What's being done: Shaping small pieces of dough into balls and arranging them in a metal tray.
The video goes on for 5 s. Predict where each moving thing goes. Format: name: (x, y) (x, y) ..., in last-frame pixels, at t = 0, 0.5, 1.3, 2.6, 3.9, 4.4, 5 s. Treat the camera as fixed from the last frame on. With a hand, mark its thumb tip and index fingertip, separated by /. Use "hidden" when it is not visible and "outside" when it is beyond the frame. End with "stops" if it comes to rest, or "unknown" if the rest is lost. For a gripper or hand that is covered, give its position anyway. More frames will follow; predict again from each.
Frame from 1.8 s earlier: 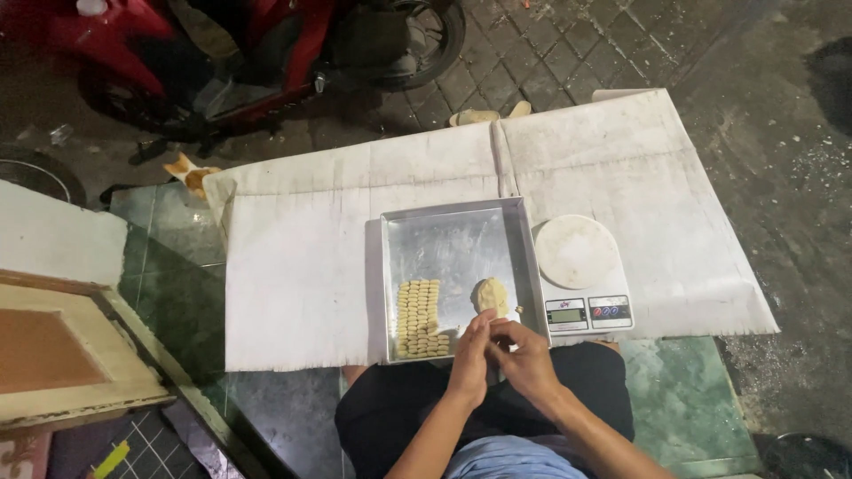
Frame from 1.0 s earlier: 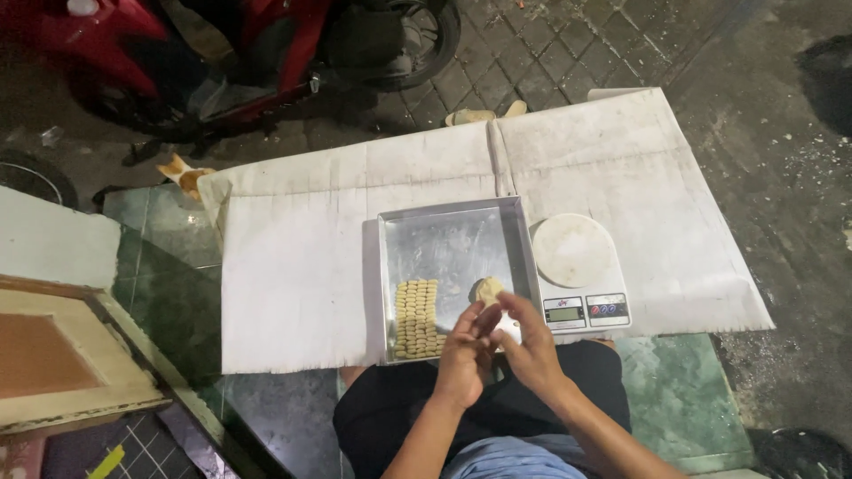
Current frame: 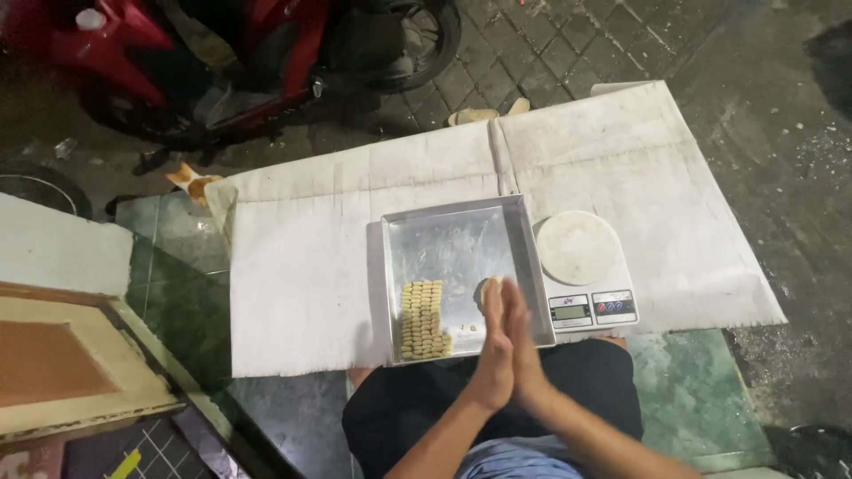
left hand: (497, 333)/(490, 285) (507, 327)/(486, 280) (500, 335)/(482, 283) (560, 447)/(563, 349) (501, 364)/(478, 294) (500, 345)/(477, 287) (469, 330)/(486, 290)
right hand: (527, 314)/(512, 281) (523, 325)/(509, 291) (523, 328)/(490, 306) (524, 305)/(476, 313) (520, 333)/(488, 308) (517, 345)/(502, 307) (520, 304)/(523, 267)

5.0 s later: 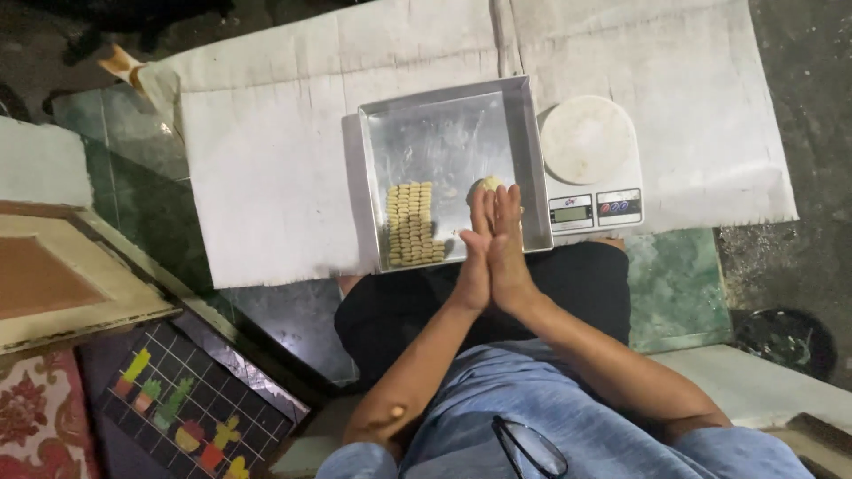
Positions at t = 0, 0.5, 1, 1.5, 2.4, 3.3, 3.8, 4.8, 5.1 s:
small pale dough piece: hidden (479, 244) (495, 233) (496, 237) (498, 245) (500, 246) (500, 247) (475, 268) (468, 239)
left hand: (464, 237)/(482, 191) (432, 203)/(487, 187) (494, 232)/(500, 233) (503, 248)/(506, 253) (508, 252)/(499, 216) (501, 252)/(492, 221) (503, 255)/(494, 223) (476, 276)/(475, 244) (414, 256)/(408, 231)
right hand: (521, 207)/(526, 164) (478, 255)/(479, 237) (491, 256)/(498, 226) (495, 265)/(490, 243) (495, 260)/(498, 242) (501, 264)/(499, 237) (497, 262)/(494, 241) (490, 276)/(485, 272) (475, 245)/(471, 237)

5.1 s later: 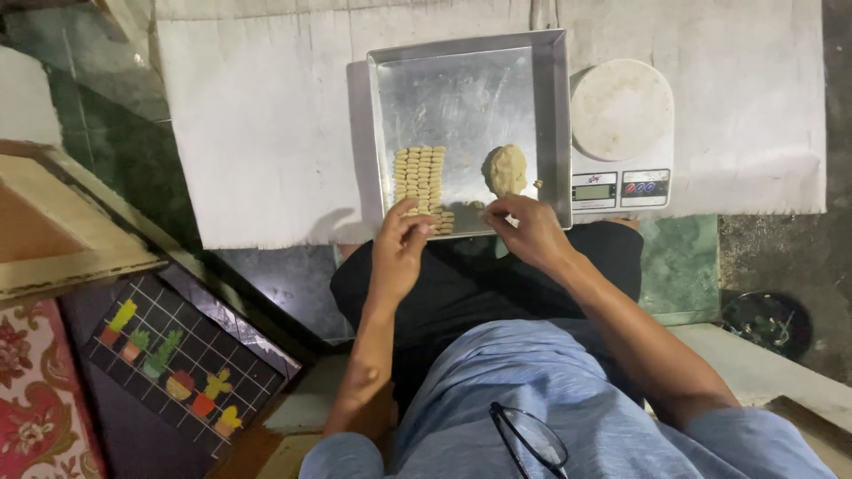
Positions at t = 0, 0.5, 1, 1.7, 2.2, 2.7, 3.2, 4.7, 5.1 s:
small pale dough piece: hidden hidden hidden hidden hidden (534, 202) (522, 209) (631, 122) (587, 162)
left hand: (424, 228)/(419, 200) (418, 232)/(413, 212) (428, 231)/(423, 211) (523, 190)/(522, 173) (510, 188)/(516, 172) (503, 188)/(506, 173) (518, 208)/(522, 198) (491, 195)/(491, 182) (498, 199)/(498, 187)
right hand: (489, 219)/(485, 210) (462, 217)/(455, 205) (462, 221)/(456, 205) (520, 205)/(519, 196) (522, 208)/(522, 199) (531, 201)/(532, 199) (519, 217)/(525, 207) (611, 120)/(617, 114) (570, 179)/(563, 187)

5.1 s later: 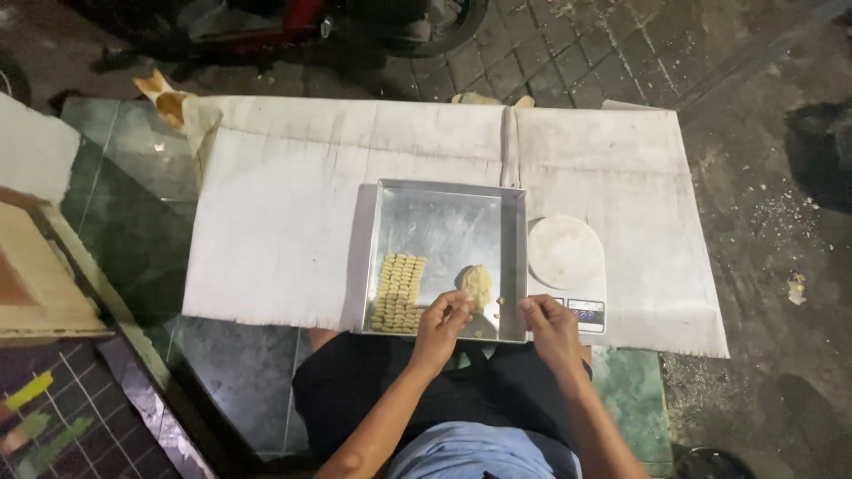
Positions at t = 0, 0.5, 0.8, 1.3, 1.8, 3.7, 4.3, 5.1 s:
small pale dough piece: (540, 286) (490, 323) (476, 310) hidden hidden hidden hidden hidden
left hand: (466, 305)/(467, 296) (465, 310)/(468, 300) (462, 313)/(465, 303) (460, 297)/(475, 290) (488, 310)/(493, 285) (503, 331)/(491, 273) (539, 374)/(530, 300) (536, 406)/(534, 318)
right hand: (526, 298)/(520, 304) (488, 320)/(491, 320) (490, 313)/(484, 303) (467, 319)/(460, 310) (489, 291)/(493, 259) (502, 333)/(476, 300) (547, 373)/(530, 306) (523, 314)/(465, 304)

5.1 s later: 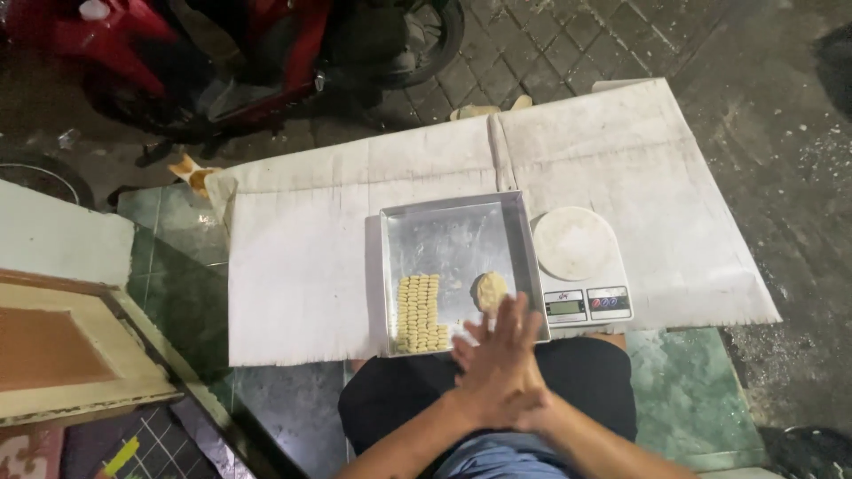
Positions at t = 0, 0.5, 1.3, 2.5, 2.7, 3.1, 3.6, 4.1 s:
left hand: (549, 403)/(536, 316) (519, 386)/(501, 306) (526, 385)/(506, 307) (510, 369)/(504, 307) (503, 357)/(490, 290) (488, 351)/(486, 284) (489, 340)/(493, 295) (433, 298)/(490, 290)
right hand: (531, 314)/(476, 314) (524, 335)/(464, 336) (536, 323)/(484, 308) (532, 321)/(500, 290) (523, 333)/(497, 304) (524, 362)/(503, 316) (507, 318)/(509, 276) (494, 323)/(501, 284)

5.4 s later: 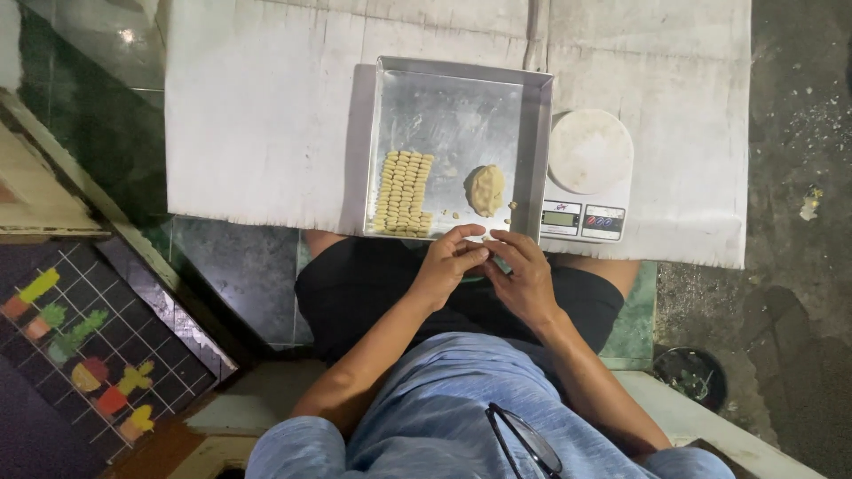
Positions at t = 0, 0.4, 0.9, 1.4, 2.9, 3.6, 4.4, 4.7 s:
small pale dough piece: (481, 246) (476, 245) (456, 237) hidden hidden hidden hidden hidden
small pale dough piece: hidden hidden hidden hidden hidden (551, 200) (594, 170) (555, 177)
left hand: (491, 252)/(487, 231) (484, 258)/(483, 233) (450, 240)/(450, 218) (395, 226)/(392, 212) (494, 204)/(494, 194) (494, 208)/(490, 197) (487, 230)/(485, 215) (499, 244)/(499, 231)
right hand: (484, 257)/(486, 242) (481, 259)/(483, 250) (463, 243)/(461, 239) (437, 210)/(437, 209) (495, 220)/(496, 224) (546, 198)/(562, 193) (595, 168)/(596, 166) (555, 192)/(556, 182)

